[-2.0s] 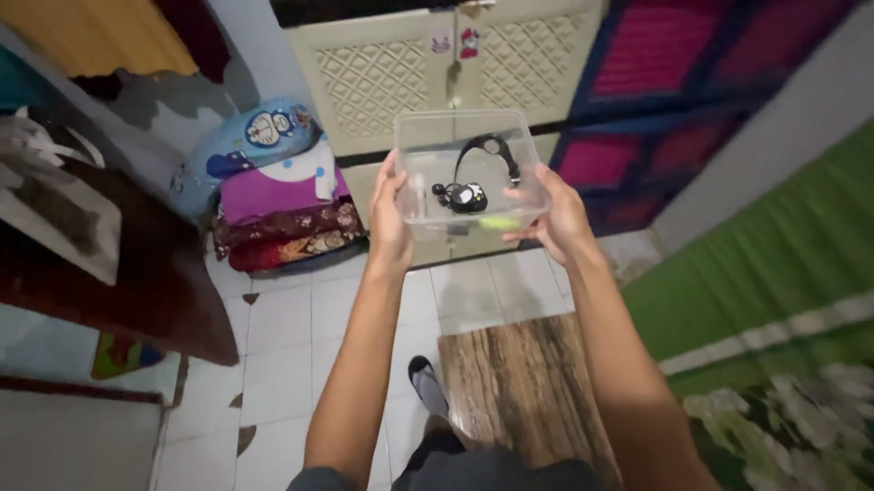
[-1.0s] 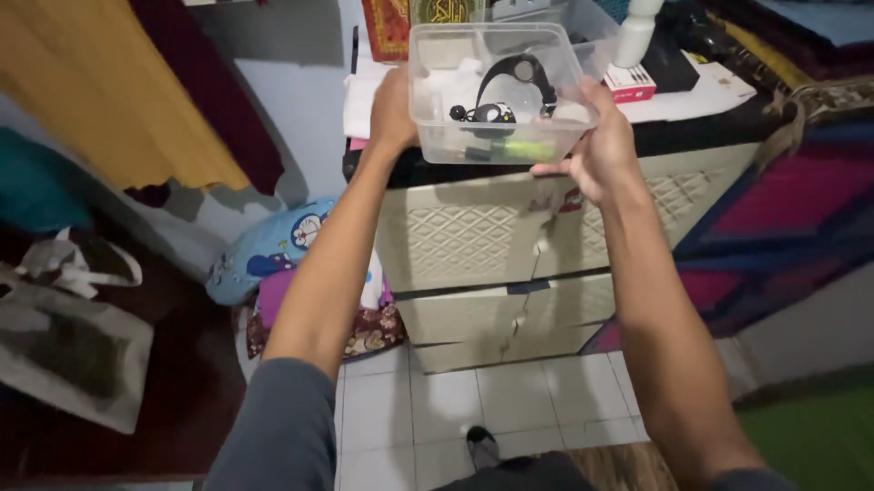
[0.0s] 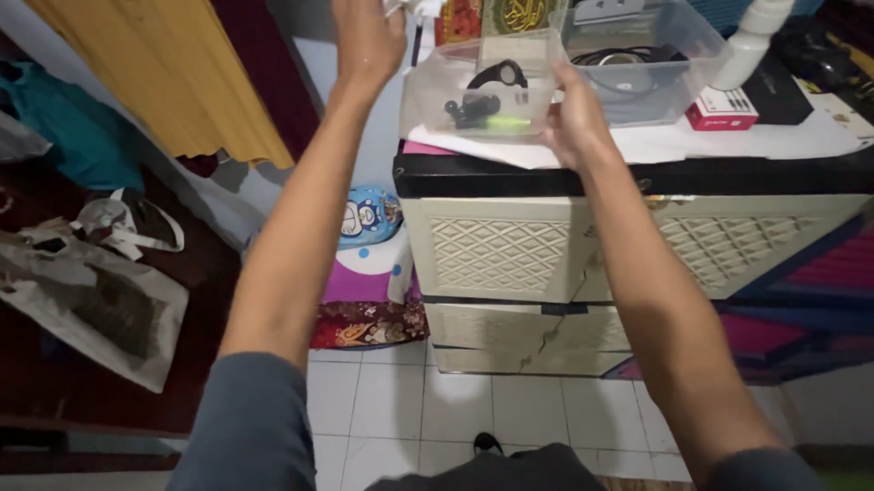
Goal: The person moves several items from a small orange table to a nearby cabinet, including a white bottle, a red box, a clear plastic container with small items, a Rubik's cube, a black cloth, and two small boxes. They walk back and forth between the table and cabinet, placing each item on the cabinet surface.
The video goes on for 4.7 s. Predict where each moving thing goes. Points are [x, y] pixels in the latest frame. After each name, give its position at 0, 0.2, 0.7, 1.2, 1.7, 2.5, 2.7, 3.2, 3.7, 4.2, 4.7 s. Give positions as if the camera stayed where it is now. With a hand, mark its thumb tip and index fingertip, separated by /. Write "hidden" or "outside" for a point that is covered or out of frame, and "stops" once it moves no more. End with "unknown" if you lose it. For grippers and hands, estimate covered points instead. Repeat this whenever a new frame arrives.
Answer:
crumpled white tissue: [414, 8] [462, 16] [472, 76] [457, 84] [457, 84] hidden hidden hidden hidden hidden hidden
left hand: [398, 9]/outside [437, 27]/outside [449, 82]/[449, 49] [428, 141]/[397, 87] [418, 244]/[401, 204] [444, 488]/[436, 453] outside outside unknown
right hand: [558, 64]/[538, 70] [543, 78]/[525, 83] [553, 88]/[553, 94] [537, 116]/[553, 99] [545, 227]/[545, 202] [605, 446]/[586, 401] outside/[567, 451] outside outside unknown

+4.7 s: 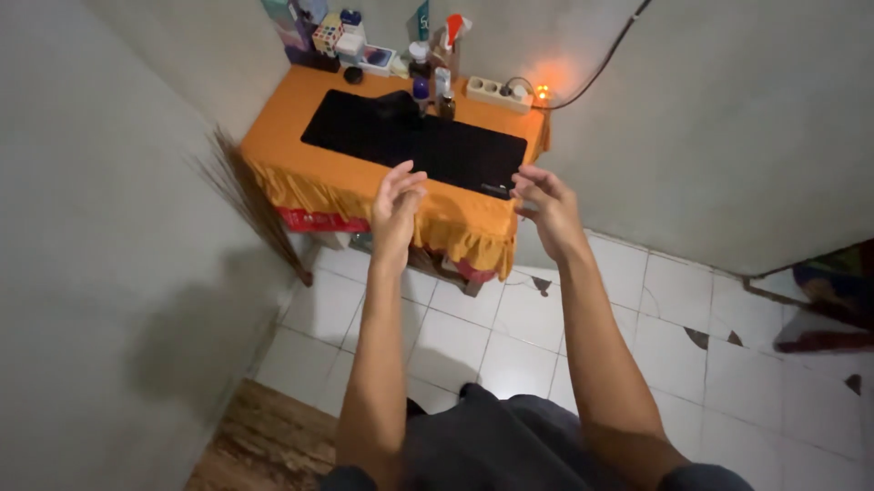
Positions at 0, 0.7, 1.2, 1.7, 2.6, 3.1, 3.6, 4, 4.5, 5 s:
scrambled Rubik's cube: [325, 40] [325, 40] [325, 40] [325, 40] [325, 40] [325, 40] [325, 40] [370, 1] [362, 17] [364, 3]
Rubik's cube with solid blue and yellow faces: [332, 25] [332, 25] [332, 25] [332, 25] [332, 25] [332, 25] [332, 25] [332, 25] outside outside
clear bottle with purple cap: [421, 94] [421, 94] [421, 94] [440, 84] [433, 21] [424, 2] outside stops
left hand: [419, 187]/[412, 163] [395, 86]/[392, 66] [407, 100]/[410, 81] [445, 107]/[446, 76] [449, 81]/[445, 58] [445, 74]/[437, 53] [390, 44]/[381, 26] [386, 22]/outside [373, 16]/[356, 6] [357, 2]/outside
right hand: [525, 183]/[523, 169] [469, 109]/[472, 104] [435, 123]/[448, 114] [430, 122]/[442, 106] [495, 82]/[509, 70] [501, 108]/[514, 97] [444, 31]/[446, 17] [393, 20]/[391, 8] [385, 9]/outside outside

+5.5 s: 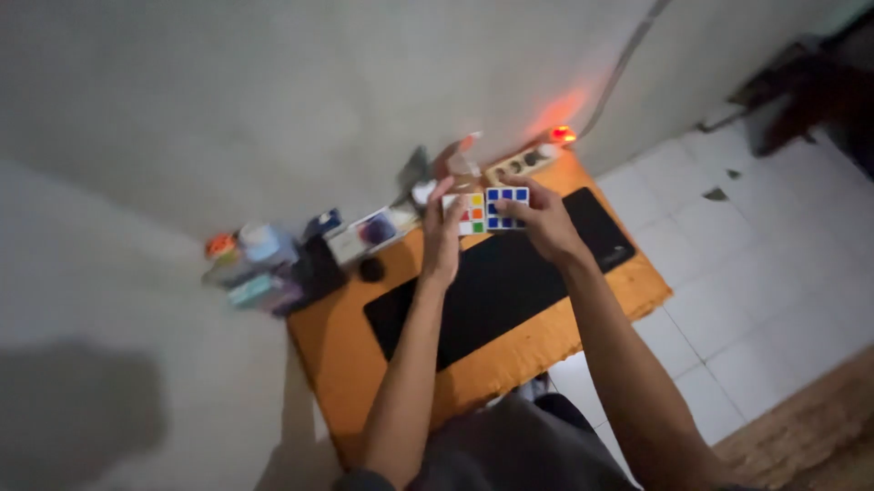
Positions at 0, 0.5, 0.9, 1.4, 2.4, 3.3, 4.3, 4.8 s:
scrambled Rubik's cube: [464, 214] [765, 357] outside outside outside outside hidden hidden
Rubik's cube with solid blue and yellow faces: [508, 207] [823, 394] outside outside outside outside hidden hidden
left hand: [456, 200]/[449, 181] [790, 389]/[775, 323] outside outside outside outside unknown
right hand: [501, 205]/[502, 182] [818, 388]/[829, 354] outside outside outside outside unknown

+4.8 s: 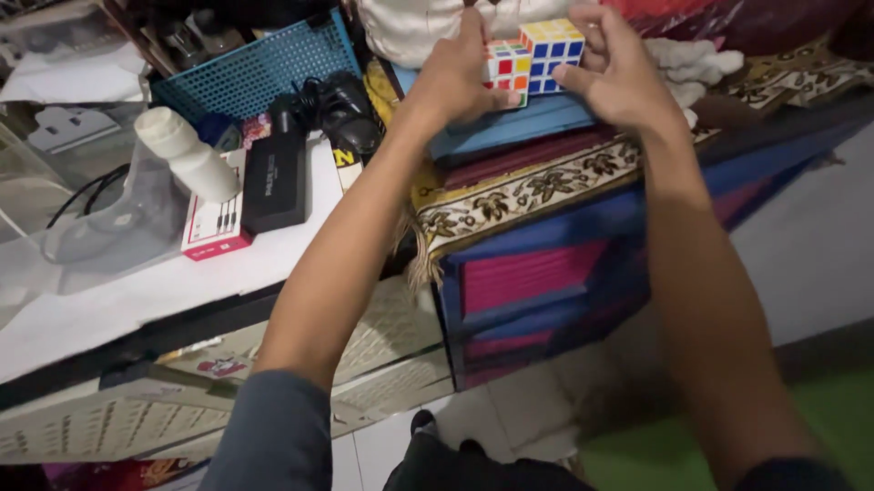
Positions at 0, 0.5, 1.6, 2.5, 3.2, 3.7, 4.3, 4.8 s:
scrambled Rubik's cube: [504, 74] [497, 58] [519, 63] hidden hidden hidden hidden hidden
left hand: [513, 103]/[480, 34] [515, 89]/[493, 23] [482, 120]/[442, 73] outside outside unknown
right hand: [558, 74]/[568, 19] [547, 77]/[564, 27] [559, 105]/[599, 51] [168, 485]/[149, 467] outside outside unknown

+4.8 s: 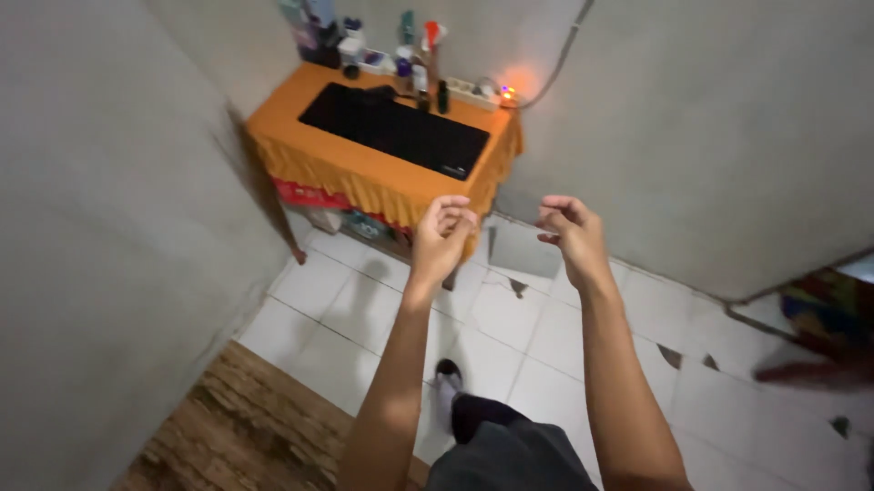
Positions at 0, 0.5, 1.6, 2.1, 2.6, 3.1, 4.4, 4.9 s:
clear bottle with purple cap: [403, 72] [403, 72] [403, 72] [403, 72] [403, 72] [403, 72] [403, 72] [399, 90]
black cloth pouch: [376, 95] [376, 95] [376, 95] [376, 95] [376, 95] [372, 101] [357, 75] [351, 71]
left hand: [471, 216]/[465, 200] [401, 143]/[397, 132] [343, 50]/[345, 43] [328, 73]/[332, 68] [351, 83]/[353, 79] [374, 125]/[373, 109] [367, 85]/[371, 92] [358, 82]/[365, 85]
right hand: [549, 212]/[546, 201] [476, 147]/[474, 140] [411, 81]/[413, 79] [400, 84]/[401, 83] [393, 98]/[393, 100] [398, 113]/[397, 113] [385, 92]/[402, 73] [390, 92]/[406, 82]

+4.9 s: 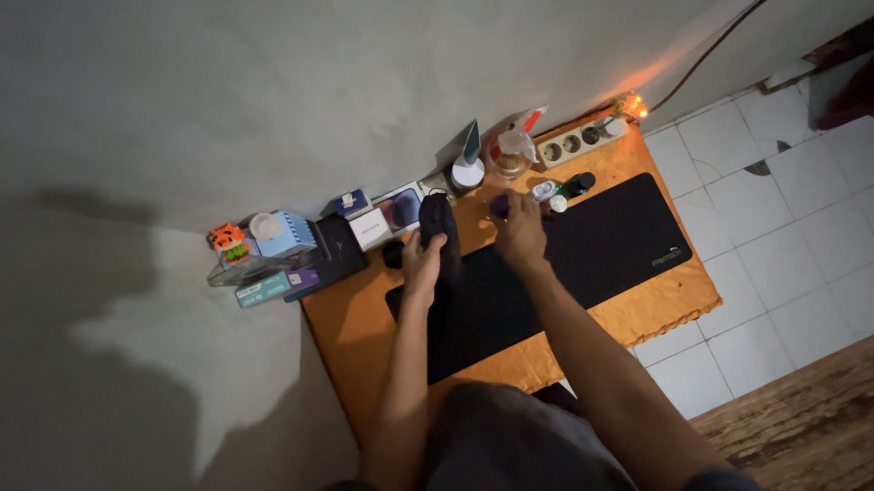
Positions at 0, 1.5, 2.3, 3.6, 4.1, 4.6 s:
clear bottle with purple cap: [500, 207] [566, 270] [808, 395] outside outside outside
black cloth pouch: [440, 235] [515, 247] [746, 349] outside outside outside
left hand: [442, 235]/[440, 225] [491, 221]/[494, 194] [683, 316]/[685, 311] outside outside outside
right hand: [490, 217]/[506, 191] [528, 249]/[538, 226] [722, 336]/[731, 321] outside outside outside

